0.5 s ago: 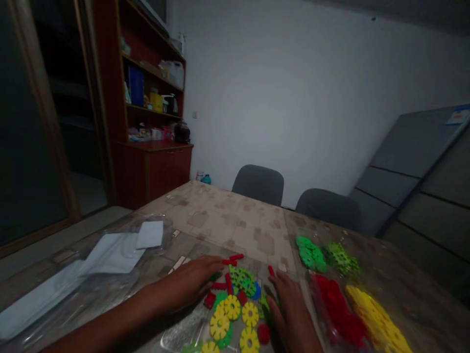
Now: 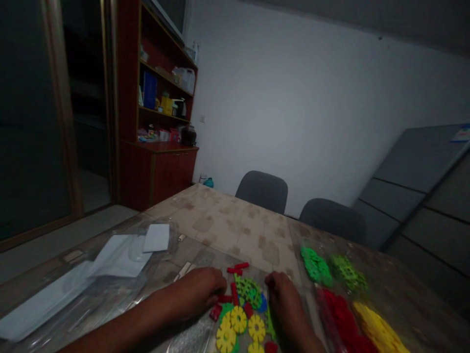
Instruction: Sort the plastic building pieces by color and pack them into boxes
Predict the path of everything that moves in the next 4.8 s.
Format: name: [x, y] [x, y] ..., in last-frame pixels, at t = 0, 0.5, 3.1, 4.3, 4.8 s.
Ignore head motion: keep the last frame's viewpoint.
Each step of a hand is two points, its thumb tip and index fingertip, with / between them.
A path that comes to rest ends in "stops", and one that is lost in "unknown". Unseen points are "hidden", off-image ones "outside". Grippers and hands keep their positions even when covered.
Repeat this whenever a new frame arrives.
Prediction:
right hand: [276, 287]/[264, 285] [237, 269]/[240, 266] unknown

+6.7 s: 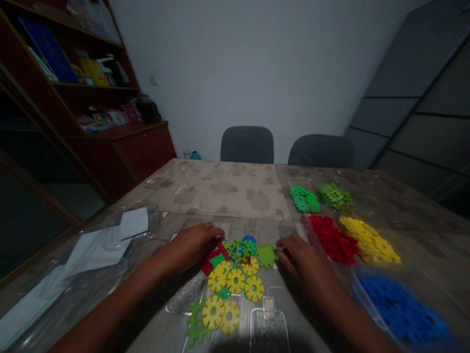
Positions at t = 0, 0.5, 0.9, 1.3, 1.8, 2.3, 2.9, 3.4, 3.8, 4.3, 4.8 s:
lime green square plate: [266, 256] [266, 256] [266, 256] [266, 256] [261, 262] [269, 270] [273, 282] [267, 283] [273, 280] [270, 289] hidden
red stick: hidden hidden [238, 248] [228, 259] [227, 257] [227, 258] [227, 257] [225, 259] [229, 255] [228, 262] [229, 262]
left hand: [214, 240]/[224, 241] [218, 242]/[232, 241] [228, 248]/[242, 231] [221, 253]/[232, 243] [207, 276]/[224, 252] [207, 271]/[227, 251] [212, 260]/[225, 254] [215, 263]/[227, 250] [218, 257]/[227, 254] [214, 266]/[225, 266] [218, 269]/[228, 264]
right hand: [282, 253]/[275, 253] [347, 221]/[341, 219] [282, 254]/[270, 244] [259, 294]/[248, 274] [271, 266]/[258, 255] [273, 275]/[271, 264] [278, 267]/[278, 273] [274, 269]/[277, 274] [276, 265]/[281, 269] [268, 270]/[264, 273] unknown

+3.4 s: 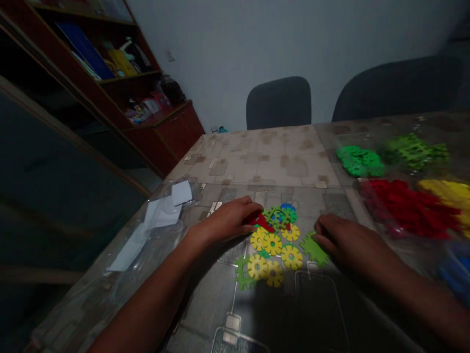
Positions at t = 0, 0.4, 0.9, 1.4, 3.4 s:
lime green lattice piece: [277, 218] [277, 218] [277, 218] hidden [410, 145]
red stick: [264, 224] [268, 222] [269, 227] [270, 227] [275, 225]
left hand: [255, 227]/[266, 216] [258, 222]/[267, 219] [255, 229]/[266, 230] [259, 232]/[268, 228] [265, 229]/[271, 222]
right hand: [320, 236]/[324, 241] [322, 232]/[330, 237] [314, 237]/[310, 239] unknown

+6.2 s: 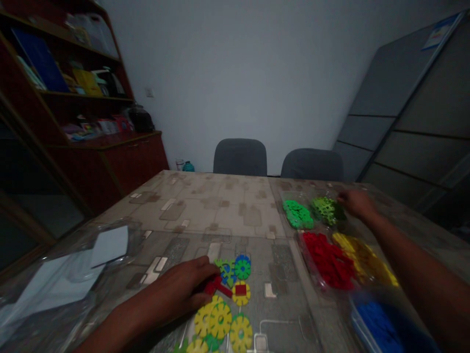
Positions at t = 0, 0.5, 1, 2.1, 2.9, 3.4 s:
lime green lattice piece: [225, 272] [225, 272] [225, 272] [225, 272] [221, 265] [260, 270]
right hand: [331, 199]/[332, 195] [338, 199]/[341, 195] [335, 200]/[337, 195] [334, 203]/[331, 204] [227, 277]/[226, 261] [266, 286]/[258, 271]

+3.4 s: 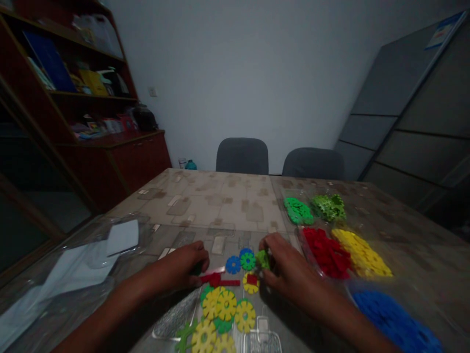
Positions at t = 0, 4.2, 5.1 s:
lime green lattice piece: [184, 335] [229, 281] [335, 200]
left hand: [197, 283]/[202, 276] [204, 295]/[224, 258] [223, 281]/[239, 258]
right hand: [268, 274]/[261, 261] [316, 200]/[317, 197] [342, 196]/[345, 195]

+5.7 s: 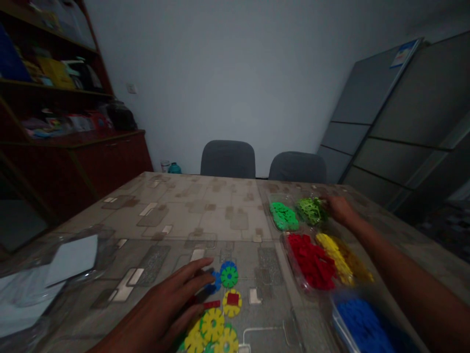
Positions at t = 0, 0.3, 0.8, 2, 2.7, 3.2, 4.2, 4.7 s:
left hand: [200, 304]/[217, 282] [197, 302]/[216, 280] [194, 299]/[213, 278] [193, 303]/[212, 282] [195, 302]/[212, 284] [193, 304]/[212, 285] [191, 299]/[209, 283] [190, 301]/[207, 283]

